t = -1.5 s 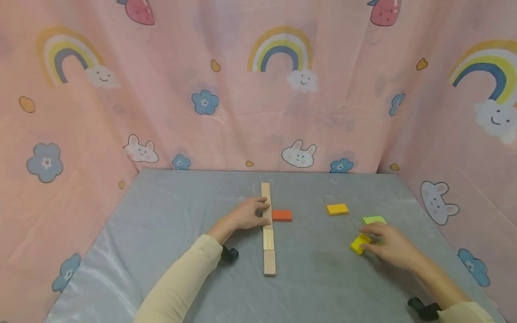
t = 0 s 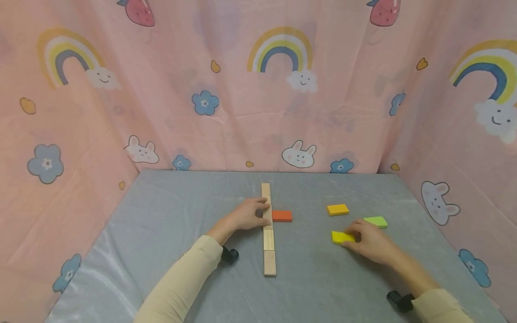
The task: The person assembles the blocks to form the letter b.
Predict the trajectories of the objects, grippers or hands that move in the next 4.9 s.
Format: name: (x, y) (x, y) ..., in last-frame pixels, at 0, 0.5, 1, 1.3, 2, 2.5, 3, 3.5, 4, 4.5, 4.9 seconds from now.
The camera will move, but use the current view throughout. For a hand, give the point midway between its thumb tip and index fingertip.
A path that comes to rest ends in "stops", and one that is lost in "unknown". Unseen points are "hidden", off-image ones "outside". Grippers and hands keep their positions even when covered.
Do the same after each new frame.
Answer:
yellow block: (343, 238) (330, 231) (316, 217) (308, 215) (303, 218) stops
right hand: (348, 240) (335, 232) (322, 219) (315, 217) (309, 220) (311, 223) (313, 223) (334, 231) (364, 235) (385, 241) (387, 246)

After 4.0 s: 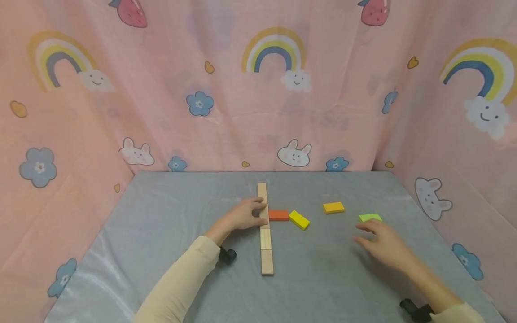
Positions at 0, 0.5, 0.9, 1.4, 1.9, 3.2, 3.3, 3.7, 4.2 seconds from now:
light green block: (381, 243) (380, 243) (380, 242) (368, 239) (346, 233) (313, 236) stops
right hand: (359, 232) (380, 237) (382, 242) (371, 240) (348, 234) (318, 237) (319, 236) (319, 237) (327, 236)

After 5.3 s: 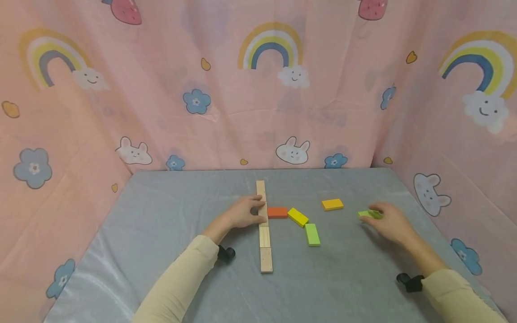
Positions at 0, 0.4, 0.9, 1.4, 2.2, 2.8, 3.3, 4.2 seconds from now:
light green block: (370, 214) (369, 215) (364, 217) (349, 222) (321, 232) (309, 245) (305, 254) (305, 256)
right hand: (370, 212) (372, 214) (366, 217) (350, 222) (324, 231) (312, 246) (309, 255) (308, 257)

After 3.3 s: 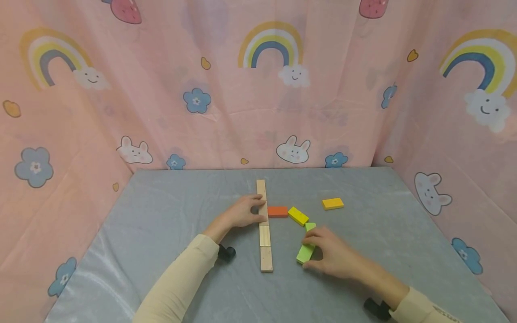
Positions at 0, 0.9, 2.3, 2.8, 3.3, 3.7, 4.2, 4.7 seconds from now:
right hand: (309, 254) (309, 257) (333, 212) (337, 202) (337, 201) (337, 203) (337, 209) (334, 212)

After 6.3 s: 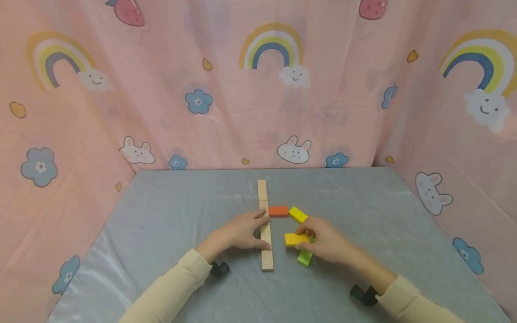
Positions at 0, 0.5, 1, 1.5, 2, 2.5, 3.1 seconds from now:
orange-yellow block: (296, 240) (288, 253) (285, 259) stops
right hand: (302, 240) (294, 254) (291, 261) (290, 263) (291, 261) (305, 256) unknown

